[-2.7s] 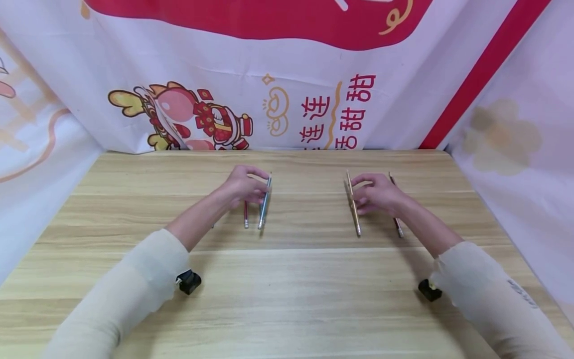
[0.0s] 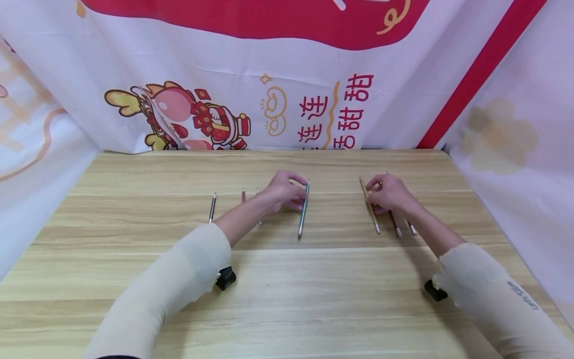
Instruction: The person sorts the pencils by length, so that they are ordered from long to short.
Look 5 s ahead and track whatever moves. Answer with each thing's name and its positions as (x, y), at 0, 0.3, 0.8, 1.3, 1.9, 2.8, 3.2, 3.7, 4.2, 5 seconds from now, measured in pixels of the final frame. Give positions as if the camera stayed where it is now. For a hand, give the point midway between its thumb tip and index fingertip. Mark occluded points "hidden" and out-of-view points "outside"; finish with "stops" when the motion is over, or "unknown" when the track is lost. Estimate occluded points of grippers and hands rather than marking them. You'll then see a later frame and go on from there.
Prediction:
long blue pencil: (304, 208) (319, 209) (335, 208) (342, 207) (347, 206) stops
yellow pencil: (370, 205) (371, 205) (372, 203) (369, 204) (366, 202) (368, 203) (367, 203) (366, 203) (365, 204) (369, 217)
left hand: (304, 191) (316, 192) (330, 192) (338, 191) (343, 190) (343, 191) (344, 191) (344, 190) (344, 191) (337, 190)
right hand: (361, 195) (361, 195) (361, 195) (360, 195) (360, 195) (360, 195) (360, 195) (359, 195) (360, 195) (350, 187)

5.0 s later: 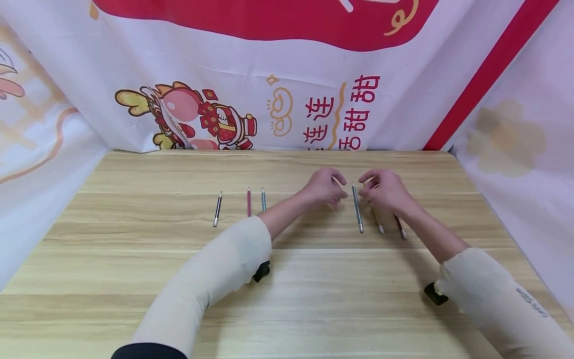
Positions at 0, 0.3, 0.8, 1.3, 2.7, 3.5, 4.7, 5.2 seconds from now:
left hand: (342, 191) (329, 189) (308, 187) (282, 181) (237, 186) (233, 189) (226, 187) (227, 185)
right hand: (355, 188) (348, 189) (337, 192) (329, 192) (285, 197) (252, 195) (245, 202) (243, 202)

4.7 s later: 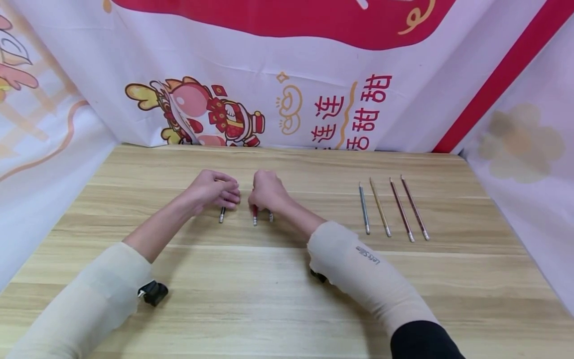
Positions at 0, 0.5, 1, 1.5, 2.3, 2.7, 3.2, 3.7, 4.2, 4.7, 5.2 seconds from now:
short pinkish-red pencil: (255, 212) (257, 210) (258, 207) (277, 196) (316, 195) (330, 195) (345, 199) (351, 201) stops
short teal pencil: (271, 215) (271, 215) (271, 215) (271, 215) (271, 215) (271, 215) (271, 215) (271, 215) (271, 215) (271, 215) (275, 203)
left hand: (233, 184) (234, 182) (234, 182) (237, 183) (241, 184) (241, 185) (247, 188) (246, 185) (260, 192) (269, 195) (269, 196)
right hand: (252, 200) (249, 199) (248, 198) (264, 188) (304, 189) (319, 190) (333, 194) (339, 195) stops

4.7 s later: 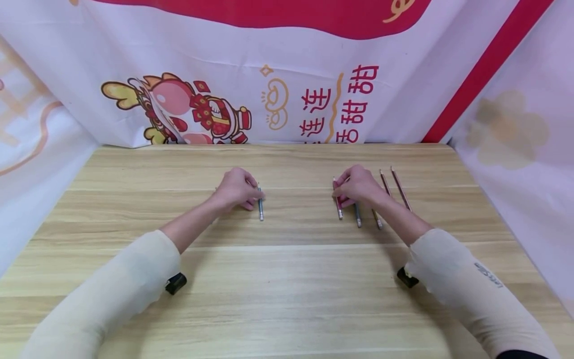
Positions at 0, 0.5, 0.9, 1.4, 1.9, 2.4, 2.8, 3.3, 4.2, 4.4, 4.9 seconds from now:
short teal pencil: (260, 202) (257, 203) (256, 203) (261, 203) (277, 203) (288, 203) (293, 203) (301, 202) (312, 199) stops
left hand: (258, 193) (258, 194) (257, 195) (263, 195) (278, 193) (288, 194) (294, 193) (300, 192) (311, 189) stops

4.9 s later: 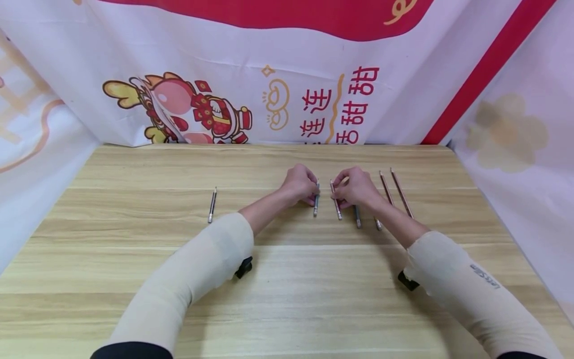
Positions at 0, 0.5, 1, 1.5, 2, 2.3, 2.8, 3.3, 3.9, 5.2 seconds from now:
short pinkish-red pencil: (335, 199) (335, 200) (336, 199) (336, 201) (337, 201) (337, 202) (337, 211) stops
left hand: (315, 189) (316, 188) (316, 189) (317, 190) (317, 190) (314, 190) (303, 187) (278, 183) (249, 180) (211, 187)
right hand: (328, 192) (328, 191) (328, 191) (328, 191) (328, 191) (329, 190) (331, 186) (322, 188) (314, 191) (312, 190)

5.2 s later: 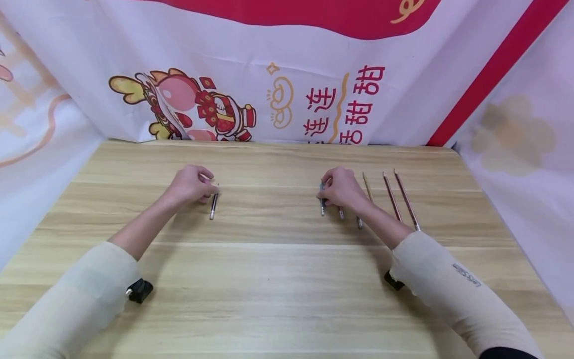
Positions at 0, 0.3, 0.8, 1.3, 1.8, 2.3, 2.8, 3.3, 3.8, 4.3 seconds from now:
short black pencil: (214, 202) (217, 201) (216, 201) (212, 202) (210, 203) (235, 200) (265, 199) (283, 197) (295, 198) (299, 197)
left hand: (213, 184) (217, 186) (216, 188) (214, 189) (216, 189) (241, 188) (269, 187) (285, 186) (297, 186) (301, 186)

